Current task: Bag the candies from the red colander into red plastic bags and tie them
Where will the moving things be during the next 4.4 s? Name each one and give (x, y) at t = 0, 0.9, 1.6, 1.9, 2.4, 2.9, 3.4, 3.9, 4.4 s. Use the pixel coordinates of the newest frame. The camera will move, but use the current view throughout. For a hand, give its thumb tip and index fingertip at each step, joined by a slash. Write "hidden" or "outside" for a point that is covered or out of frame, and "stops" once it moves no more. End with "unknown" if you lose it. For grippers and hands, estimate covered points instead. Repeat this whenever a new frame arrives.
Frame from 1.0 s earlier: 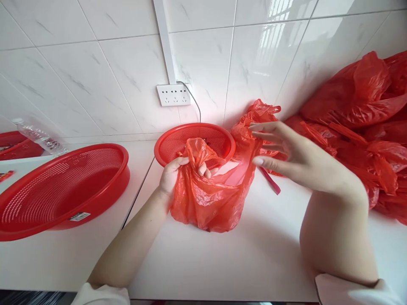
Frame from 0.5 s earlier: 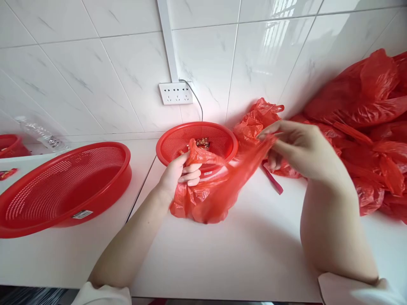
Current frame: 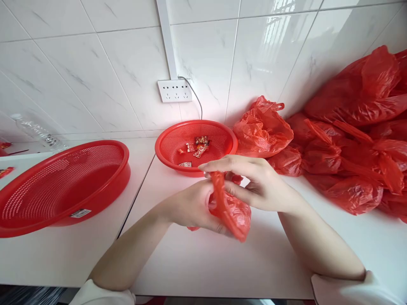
red plastic bag: (228, 210) (199, 208) (206, 193) (203, 195) (202, 202) (196, 203) (199, 189) (205, 192) (216, 175)
left hand: (240, 238)/(234, 218) (205, 161)/(207, 192) (205, 162)/(192, 188) (203, 160)/(211, 178) (197, 150)/(220, 150) (196, 154)/(213, 154) (199, 152)/(215, 151) (196, 159)/(210, 155) (198, 154)/(210, 147)
right hand: (225, 187)/(203, 174) (220, 163)/(219, 166) (223, 158)/(230, 164) (226, 151)/(223, 162) (218, 154)/(213, 159) (226, 147)/(224, 154) (231, 206)/(232, 196) (211, 192)/(199, 157) (231, 143)/(226, 150)

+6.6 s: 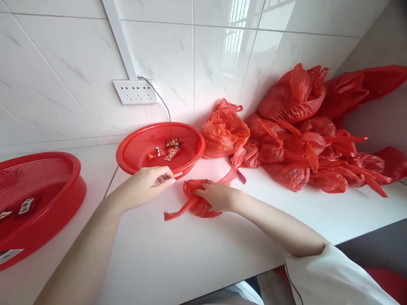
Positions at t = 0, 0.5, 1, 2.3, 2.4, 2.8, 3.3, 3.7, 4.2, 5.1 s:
red plastic bag: (274, 148) (358, 95) (336, 141) hidden hidden hidden hidden hidden hidden hidden
red plastic bag: (225, 119) (225, 119) (225, 119) hidden hidden (236, 104) (171, 161) (189, 181) (184, 207) (186, 205)

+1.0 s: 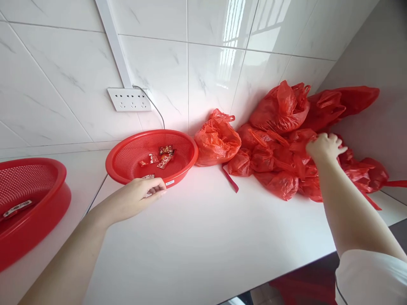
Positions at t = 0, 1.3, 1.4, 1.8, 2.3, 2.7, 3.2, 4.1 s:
red plastic bag: (217, 129) hidden hidden (228, 115) (157, 174) (176, 194) (172, 220) (176, 215)
left hand: (165, 192)/(161, 198) (150, 191)/(149, 199) (149, 191)/(149, 199) (151, 190)/(151, 197) (152, 186)/(146, 150) (166, 237)/(172, 234) (130, 214)/(128, 227) (146, 235)/(156, 216)

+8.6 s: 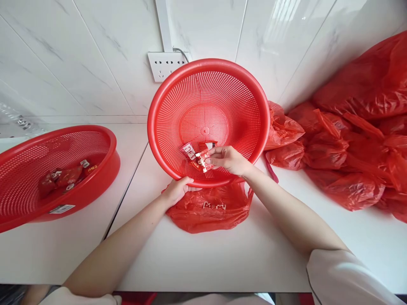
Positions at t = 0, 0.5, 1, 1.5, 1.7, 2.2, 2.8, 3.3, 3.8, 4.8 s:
red plastic colander: (208, 124) (212, 123) (212, 123) (212, 123) (213, 123) (210, 124) (211, 124) (217, 122) (199, 117) (212, 113)
red and white wrapped candy: (204, 160) (204, 200) (204, 200) (204, 200) (204, 200) (204, 200) (204, 200) hidden hidden hidden
small orange-red candy: hidden hidden (201, 163) (221, 192) (221, 192) (221, 192) (221, 192) hidden hidden hidden
dark red candy packet: (204, 154) (204, 154) (204, 154) (204, 154) (207, 159) (211, 164) (212, 162) (216, 193) stops
pink and white candy packet: (189, 151) (189, 151) (189, 151) (189, 151) (189, 151) (189, 151) (189, 151) (189, 151) (202, 165) (204, 204)
right hand: (206, 163)/(205, 159) (201, 171)/(193, 161) (202, 164)/(201, 167) (219, 185)/(212, 184) (209, 166)/(202, 157) (208, 174)/(203, 171) (210, 165)/(205, 164) (205, 167)/(198, 151) (200, 178)/(192, 165) (203, 170)/(200, 152)

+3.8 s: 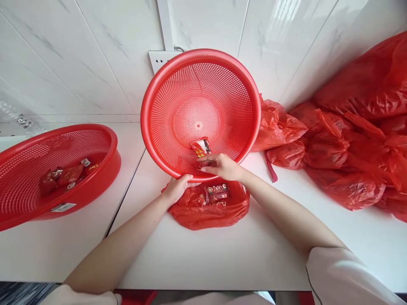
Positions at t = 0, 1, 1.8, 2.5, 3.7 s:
red plastic colander: (200, 116) (213, 112) (205, 114) (202, 114) (193, 48)
red plastic colander: (55, 173) (55, 173) (55, 173) (55, 173) (10, 186)
pink and white candy packet: (203, 164) (205, 203) (205, 203) (205, 203) hidden
red candy packet with white patch: (201, 147) (206, 147) (207, 158) (211, 155) (211, 202)
left hand: (195, 176)/(198, 167) (195, 177)/(200, 171) (192, 176)/(196, 173) (191, 173)/(195, 171) (126, 173)/(101, 156)
right hand: (201, 177)/(193, 164) (204, 169)/(200, 151) (211, 156)/(208, 157) (216, 145)/(229, 159) (246, 129)/(257, 117)

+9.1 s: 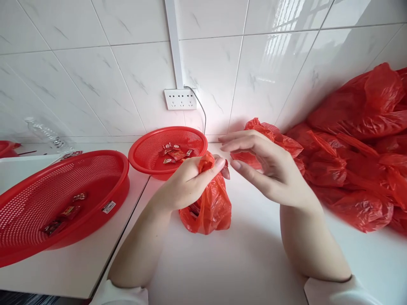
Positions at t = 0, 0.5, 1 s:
red plastic bag: (207, 203) (203, 200) (208, 180)
left hand: (228, 162)/(229, 180) (211, 147)/(219, 155) (200, 152)/(209, 150)
right hand: (234, 170)/(225, 159) (245, 176)/(252, 175) (221, 151)/(211, 139)

